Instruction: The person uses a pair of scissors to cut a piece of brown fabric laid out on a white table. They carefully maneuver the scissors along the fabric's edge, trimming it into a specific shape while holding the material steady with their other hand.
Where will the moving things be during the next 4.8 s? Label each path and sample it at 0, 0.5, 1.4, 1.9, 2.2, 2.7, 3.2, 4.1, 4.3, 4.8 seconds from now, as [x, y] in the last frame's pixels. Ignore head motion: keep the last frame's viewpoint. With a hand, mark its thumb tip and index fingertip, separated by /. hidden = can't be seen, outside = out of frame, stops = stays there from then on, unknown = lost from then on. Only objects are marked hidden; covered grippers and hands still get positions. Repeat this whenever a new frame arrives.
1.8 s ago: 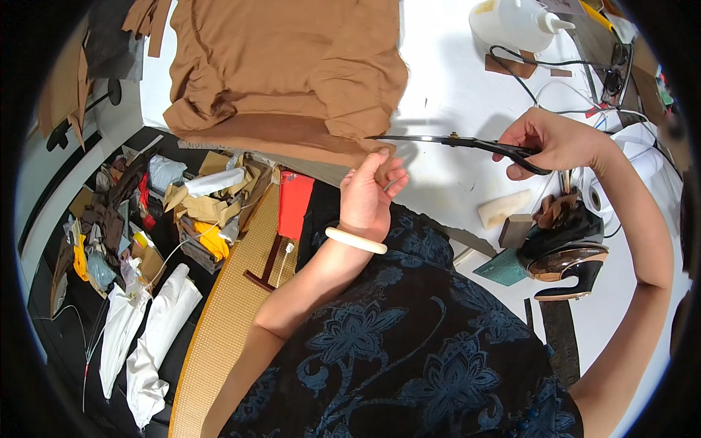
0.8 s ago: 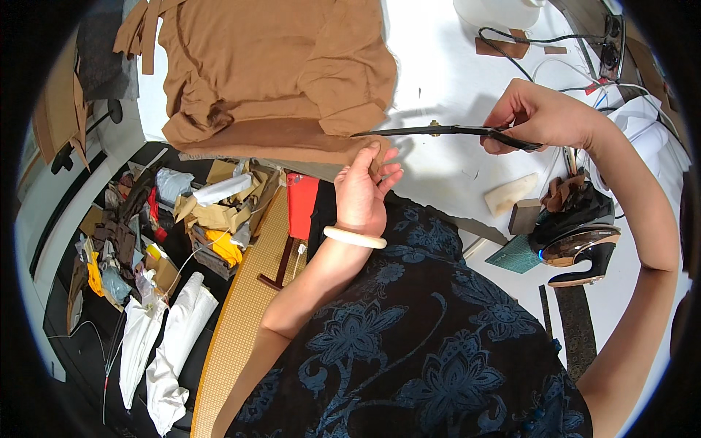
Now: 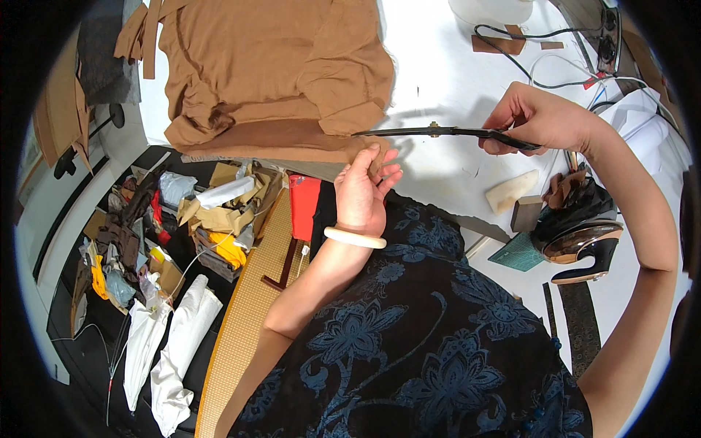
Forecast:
black tailor's scissors: [441, 131] [450, 141] [434, 166] [425, 157] [423, 127] [417, 77] [424, 47] [414, 18] [422, 34] [418, 52]
large brown fabric piece: [278, 72] [276, 61] [267, 34] [267, 34] [267, 34] [281, 37] [296, 32] [284, 29] [287, 30] [281, 29]
left hand: [372, 147]/[377, 146] [333, 138]/[350, 143] [364, 189]/[369, 185] [236, 155]/[246, 143] [167, 111]/[170, 104] outside outside outside outside outside
right hand: [487, 147]/[492, 157] [491, 162]/[487, 166] [429, 208]/[430, 204] [400, 201]/[408, 199] [395, 176]/[418, 170] [399, 130]/[428, 114] [399, 91]/[431, 78] [401, 73]/[437, 52] [409, 90]/[443, 70] [411, 110]/[443, 85]

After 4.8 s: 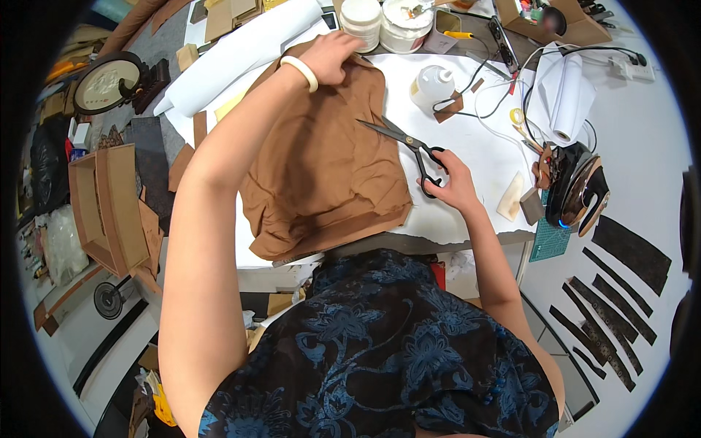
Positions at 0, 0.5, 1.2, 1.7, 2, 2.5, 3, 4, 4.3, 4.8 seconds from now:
black tailor's scissors: [411, 142] [433, 161] [453, 239] [447, 251] [447, 241] [447, 226] [453, 232] [437, 248] [429, 258] [425, 259]
large brown fabric piece: [323, 157] [325, 161] [312, 160] [316, 157] [316, 158] [312, 160] [312, 143] [334, 156] [330, 156] [320, 150]
left hand: [342, 61]/[360, 45] [362, 86]/[367, 79] [397, 194]/[387, 189] [387, 198]/[383, 195] [391, 193]/[388, 193] [390, 185]/[392, 186] [399, 186]/[405, 172] [411, 191]/[408, 184] [393, 210]/[405, 199] [397, 182]/[395, 178]
right hand: [423, 180]/[433, 156] [441, 197]/[449, 179] [469, 264]/[457, 264] [464, 276]/[452, 275] [465, 274]/[463, 261] [472, 260]/[474, 239] [471, 268]/[473, 251] [444, 280]/[441, 278] [430, 286]/[426, 279] [426, 287]/[418, 286]

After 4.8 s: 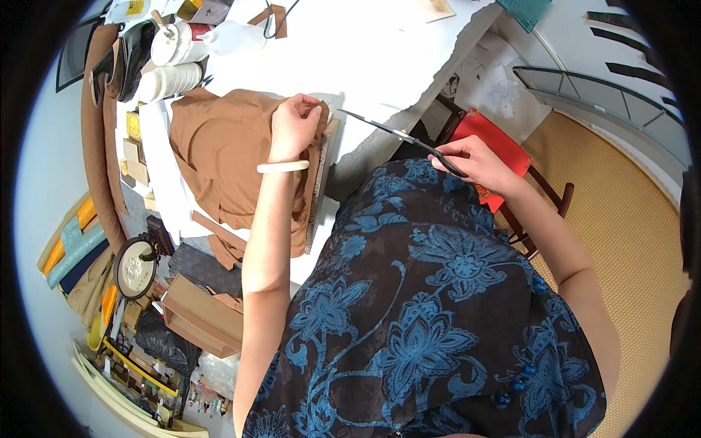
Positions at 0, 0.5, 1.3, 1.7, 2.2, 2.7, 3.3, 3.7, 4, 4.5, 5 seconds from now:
black tailor's scissors: [405, 137] [406, 146] [380, 143] [373, 141] [375, 139] [380, 136] [379, 139] [400, 125] [405, 123] [390, 132] [374, 127]
large brown fabric piece: [241, 160] [245, 165] [251, 172] [248, 172] [248, 171] [247, 171] [248, 171] [233, 161] [233, 161] [260, 159] [257, 163]
left hand: [317, 107]/[315, 105] [329, 150]/[323, 144] [347, 122]/[369, 121] [350, 122]/[368, 113] [354, 121]/[373, 112] [354, 120]/[372, 111] [352, 121]/[369, 113] [353, 137]/[384, 139] [311, 99]/[316, 79] [305, 126]/[310, 119] [310, 120]/[312, 118]
right hand: [433, 162]/[430, 165] [437, 164]/[440, 177] [402, 155]/[416, 171] [398, 161]/[407, 175] [405, 162]/[406, 172] [409, 153]/[415, 166] [407, 162]/[413, 172] [423, 158]/[436, 160] [435, 164]/[442, 151] [420, 167]/[420, 149] [407, 155]/[403, 137]

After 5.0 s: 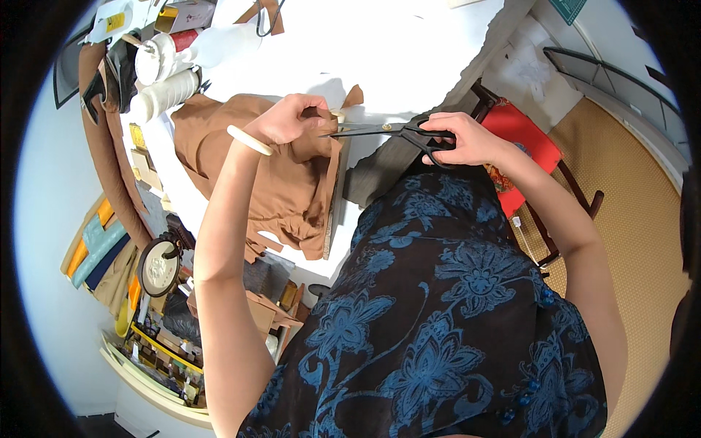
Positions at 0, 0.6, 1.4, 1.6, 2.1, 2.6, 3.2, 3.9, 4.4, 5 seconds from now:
black tailor's scissors: [391, 129] [385, 122] [391, 109] [380, 112] [379, 114] [374, 113] [375, 116] [357, 119] [363, 119] [337, 156]
large brown fabric piece: [268, 175] [264, 180] [267, 187] [267, 187] [267, 188] [266, 189] [265, 191] [263, 198] [260, 196] [254, 201]
left hand: [321, 123]/[324, 120] [322, 123]/[322, 119] [323, 130]/[318, 123] [325, 127]/[321, 123] [329, 127]/[326, 124] [333, 125]/[327, 122] [328, 124]/[320, 120] [328, 122]/[321, 115] [323, 116]/[315, 111] [310, 116]/[300, 112]
right hand: [428, 161]/[424, 138] [428, 148]/[418, 118] [442, 120]/[423, 96] [430, 123]/[412, 103] [430, 126]/[413, 105] [421, 125]/[407, 107] [424, 128]/[412, 118] [401, 137]/[397, 112] [407, 138]/[401, 115] [376, 192]/[395, 173]

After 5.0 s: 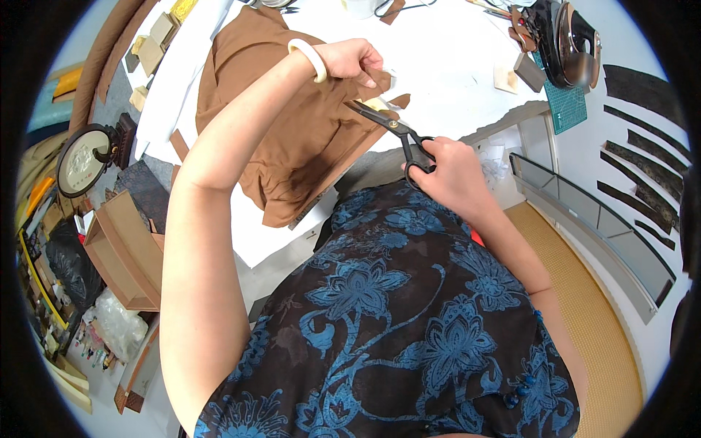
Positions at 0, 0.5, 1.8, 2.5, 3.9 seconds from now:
black tailor's scissors: [394, 126] [394, 131] [391, 132] [375, 133] [362, 122]
left hand: [372, 89]/[368, 80] [387, 97]/[384, 87] [394, 87]/[389, 79] [395, 103]/[394, 95] [400, 100]/[398, 95]
right hand: [413, 169]/[432, 163] [401, 173]/[419, 171] [391, 178]/[412, 165] [367, 177]/[391, 170] [353, 163]/[375, 160]

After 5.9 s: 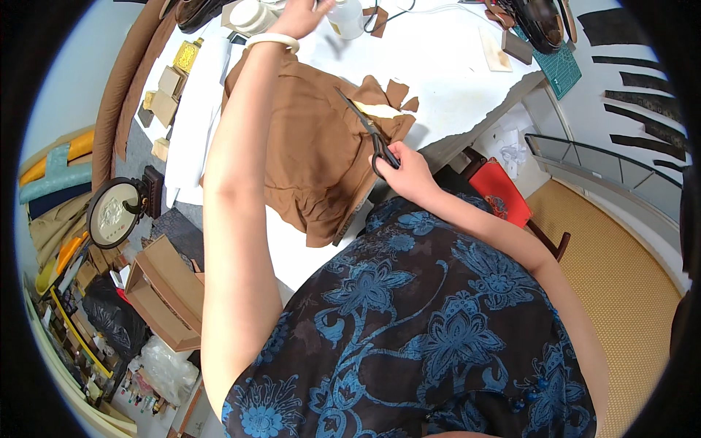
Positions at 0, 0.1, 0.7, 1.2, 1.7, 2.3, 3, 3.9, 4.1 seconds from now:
left hand: [327, 7]/outside [344, 35]/[344, 1] [350, 85]/[348, 73] [360, 81]/[358, 79] [360, 88]/[357, 81] [367, 86]/[360, 84] [364, 81]/[356, 81] stops

